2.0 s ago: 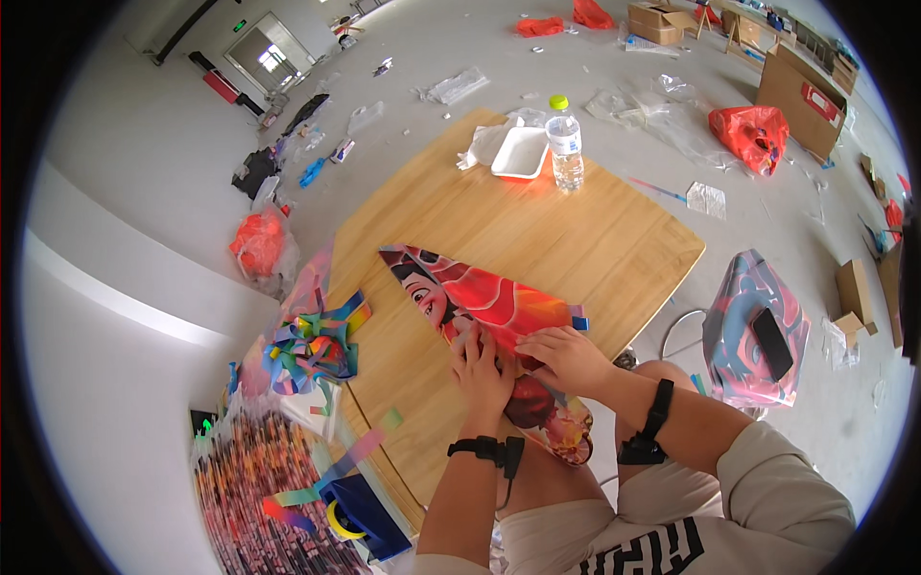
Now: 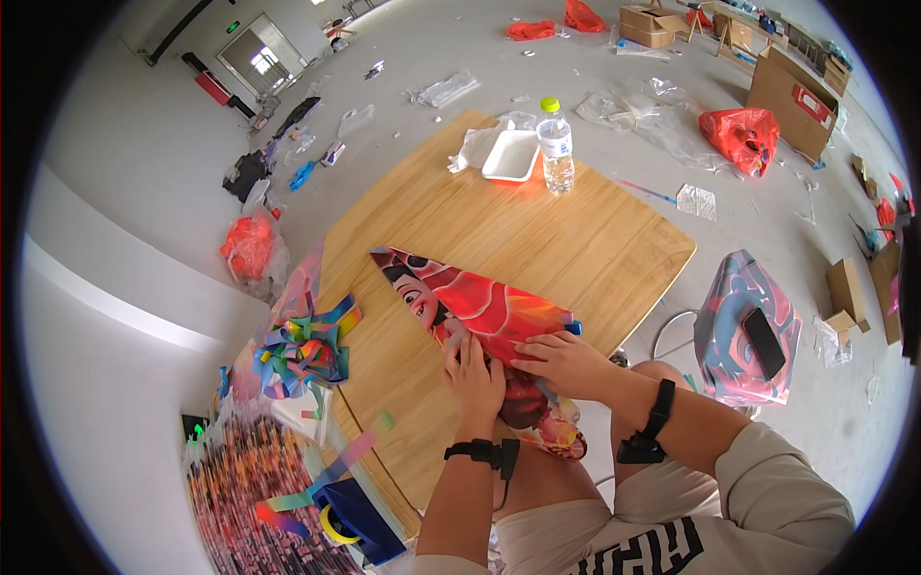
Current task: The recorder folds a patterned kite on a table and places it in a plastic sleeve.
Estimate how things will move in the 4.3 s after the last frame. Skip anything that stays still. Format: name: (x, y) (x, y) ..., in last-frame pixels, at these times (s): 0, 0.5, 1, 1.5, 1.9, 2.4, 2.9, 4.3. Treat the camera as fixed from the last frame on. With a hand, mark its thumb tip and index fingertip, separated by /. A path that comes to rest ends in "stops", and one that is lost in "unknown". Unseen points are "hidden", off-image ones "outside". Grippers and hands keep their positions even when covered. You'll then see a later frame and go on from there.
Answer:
red cartoon-patterned kite: (482, 316) (484, 315) (486, 315) (480, 319) (486, 325) (484, 319) (484, 301) (461, 323)
left hand: (494, 360)/(474, 337) (501, 353)/(475, 326) (502, 354)/(477, 327) (483, 355)/(468, 327) (528, 389)/(502, 356) (531, 379)/(502, 346) (526, 361)/(496, 329) (484, 363)/(487, 357)
right hand: (546, 376)/(518, 362) (543, 376)/(523, 366) (532, 384)/(515, 349) (528, 387)/(511, 361) (531, 376)/(515, 358) (550, 285)/(547, 267) (527, 286)/(532, 267) (443, 307)/(466, 320)

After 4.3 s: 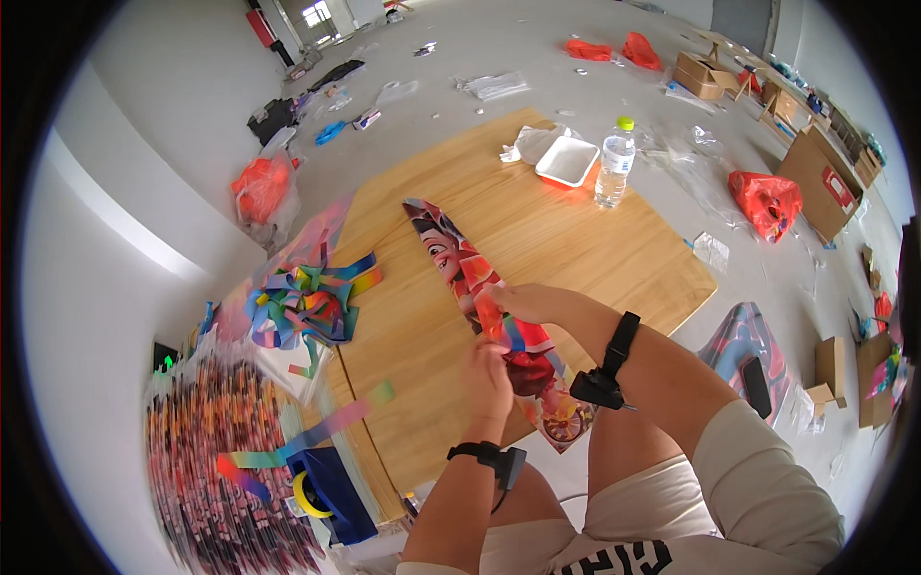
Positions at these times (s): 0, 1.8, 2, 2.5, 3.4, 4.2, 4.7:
red cartoon-patterned kite: (489, 308) (497, 306) (498, 306) (496, 305) (497, 311) (494, 310) (480, 290)
left hand: (503, 353)/(505, 347) (481, 349)/(481, 325) (490, 351)/(488, 314) (483, 355)/(488, 324) (485, 356)/(492, 327) (495, 362)/(498, 339) (496, 367)/(493, 342)
right hand: (482, 286)/(492, 307) (527, 377)/(513, 332) (527, 379)/(515, 332) (525, 378)/(514, 333) (579, 404)/(543, 397) (580, 418)/(551, 416) (513, 328)/(508, 319)

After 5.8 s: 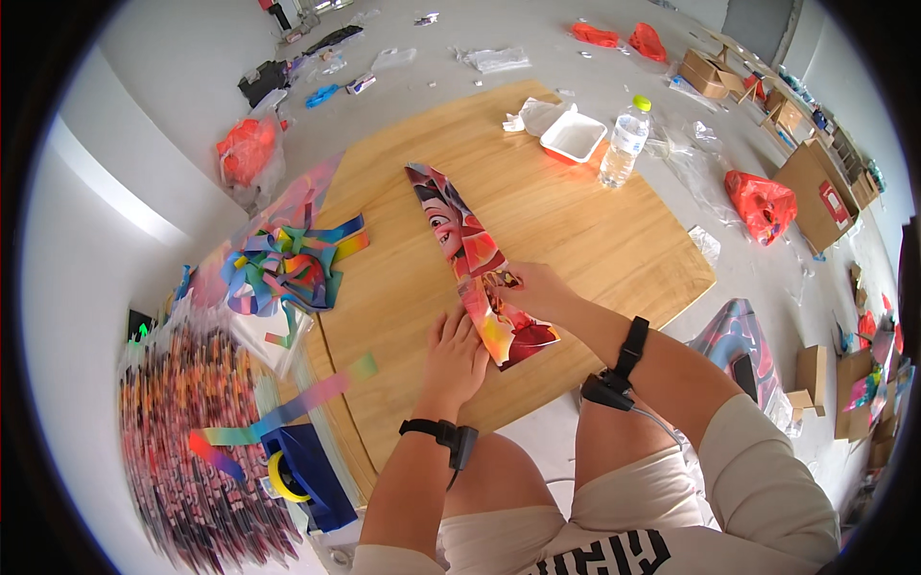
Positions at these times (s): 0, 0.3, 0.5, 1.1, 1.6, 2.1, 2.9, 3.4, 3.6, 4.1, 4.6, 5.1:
red cartoon-patterned kite: (478, 263) (477, 262) (473, 265) (475, 262) (476, 266) (483, 260) (489, 253) (568, 342) (571, 380) (560, 428) (556, 411) (576, 398)
left hand: (486, 343)/(484, 315) (480, 345)/(479, 316) (459, 334)/(444, 295) (525, 342)/(499, 301) (523, 344)/(500, 302) (493, 315)/(488, 285) (481, 295)/(477, 288) (564, 480)/(553, 467) (561, 501)/(551, 491) (541, 467)/(541, 465) (539, 468)/(534, 470) (449, 427)/(460, 422)
right hand: (494, 291)/(495, 279) (498, 292)/(501, 280) (494, 292)/(498, 282) (494, 284)/(501, 281) (527, 383)/(526, 340) (530, 405)/(517, 360) (555, 357)/(555, 312) (631, 475)/(620, 464) (602, 493)/(583, 487) (574, 464)/(562, 471) (575, 461)/(561, 461) (587, 450)/(571, 453)

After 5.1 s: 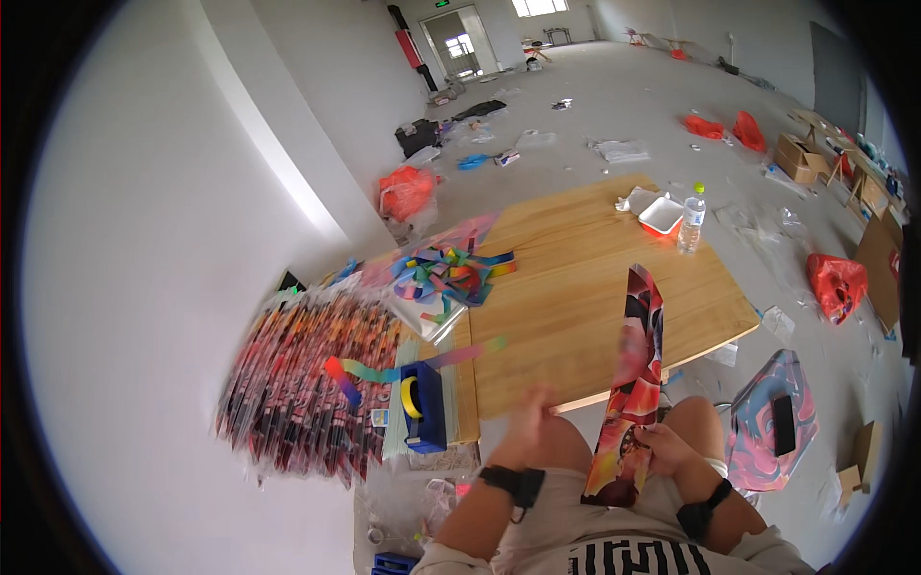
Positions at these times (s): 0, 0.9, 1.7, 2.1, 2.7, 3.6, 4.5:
red cartoon-patterned kite: (635, 385) (646, 376) (653, 383) (632, 393) (631, 397) (557, 435) (666, 353)
clear plastic sleeve: hidden (409, 281) (553, 348) (560, 457) (534, 496) hidden (583, 424)
left hand: (543, 386)/(550, 390) (388, 294)/(385, 285) (530, 432)/(526, 419) (539, 474)/(543, 457) (474, 505)/(472, 487) (563, 466)/(564, 456) (586, 459)/(594, 459)
right hand: (636, 429)/(624, 432) (645, 418)/(632, 421) (651, 425)/(637, 427) (632, 428)/(616, 430) (639, 433)/(616, 435) (627, 485)/(623, 496) (671, 413)/(640, 401)

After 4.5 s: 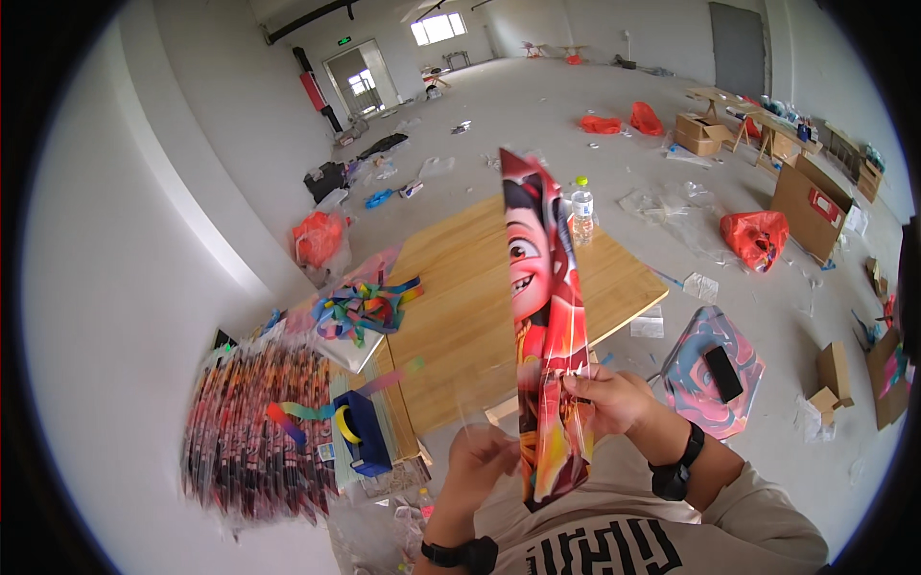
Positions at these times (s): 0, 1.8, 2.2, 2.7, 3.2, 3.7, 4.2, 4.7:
red cartoon-patterned kite: (551, 328) (656, 458) stops
clear plastic sleeve: (497, 410) (500, 410) (502, 418) (516, 420) (511, 422) stops
left hand: (507, 441)/(518, 441) (482, 397)/(507, 386) (468, 398)/(493, 391) (476, 398)/(501, 393) (467, 398)/(493, 389) (455, 397)/(486, 393) (456, 398)/(489, 397) (440, 398)/(479, 396)
right hand: (569, 380)/(539, 377) (728, 483)/(726, 489) (731, 477)/(729, 480) stops

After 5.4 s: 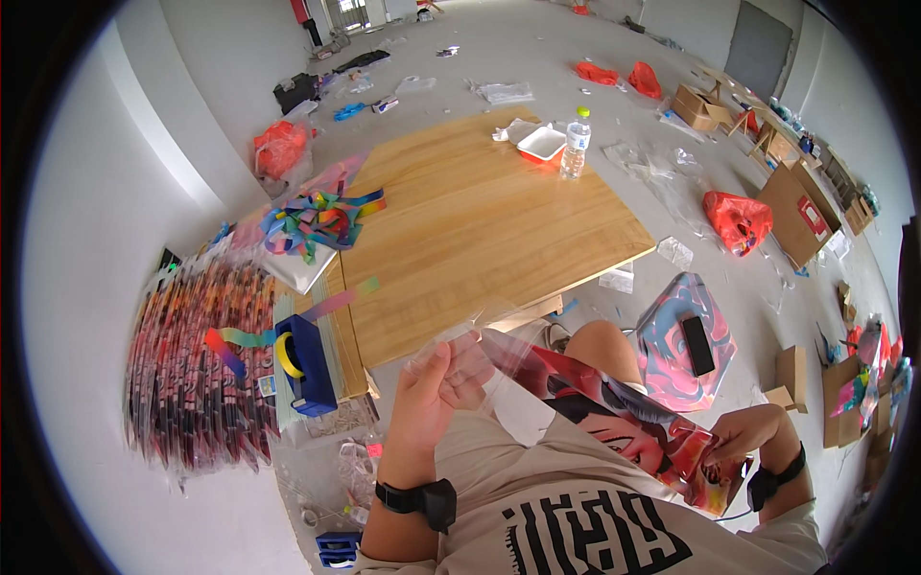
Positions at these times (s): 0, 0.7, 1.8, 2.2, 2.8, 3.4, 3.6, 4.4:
red cartoon-patterned kite: (622, 420) (661, 368) (588, 289) (556, 353) (560, 309) (643, 260) (628, 302) (603, 413)
clear plastic sleeve: (497, 381) (445, 333) (556, 347) (540, 383) (521, 421) (549, 377) (498, 362) (500, 368)
left hand: (434, 345)/(467, 335) (447, 349)/(450, 333) (481, 316)/(484, 323) (527, 423)/(530, 419) (510, 410)/(537, 434) (536, 381)/(555, 367) (461, 334)/(474, 306) (434, 342)/(457, 320)
right hand: (708, 464)/(701, 467) (716, 444)/(703, 447) (603, 349)/(546, 340) (588, 393)/(562, 403) (630, 403)/(600, 400) (680, 355)/(664, 358) (713, 434)/(701, 431) (697, 456)/(691, 456)

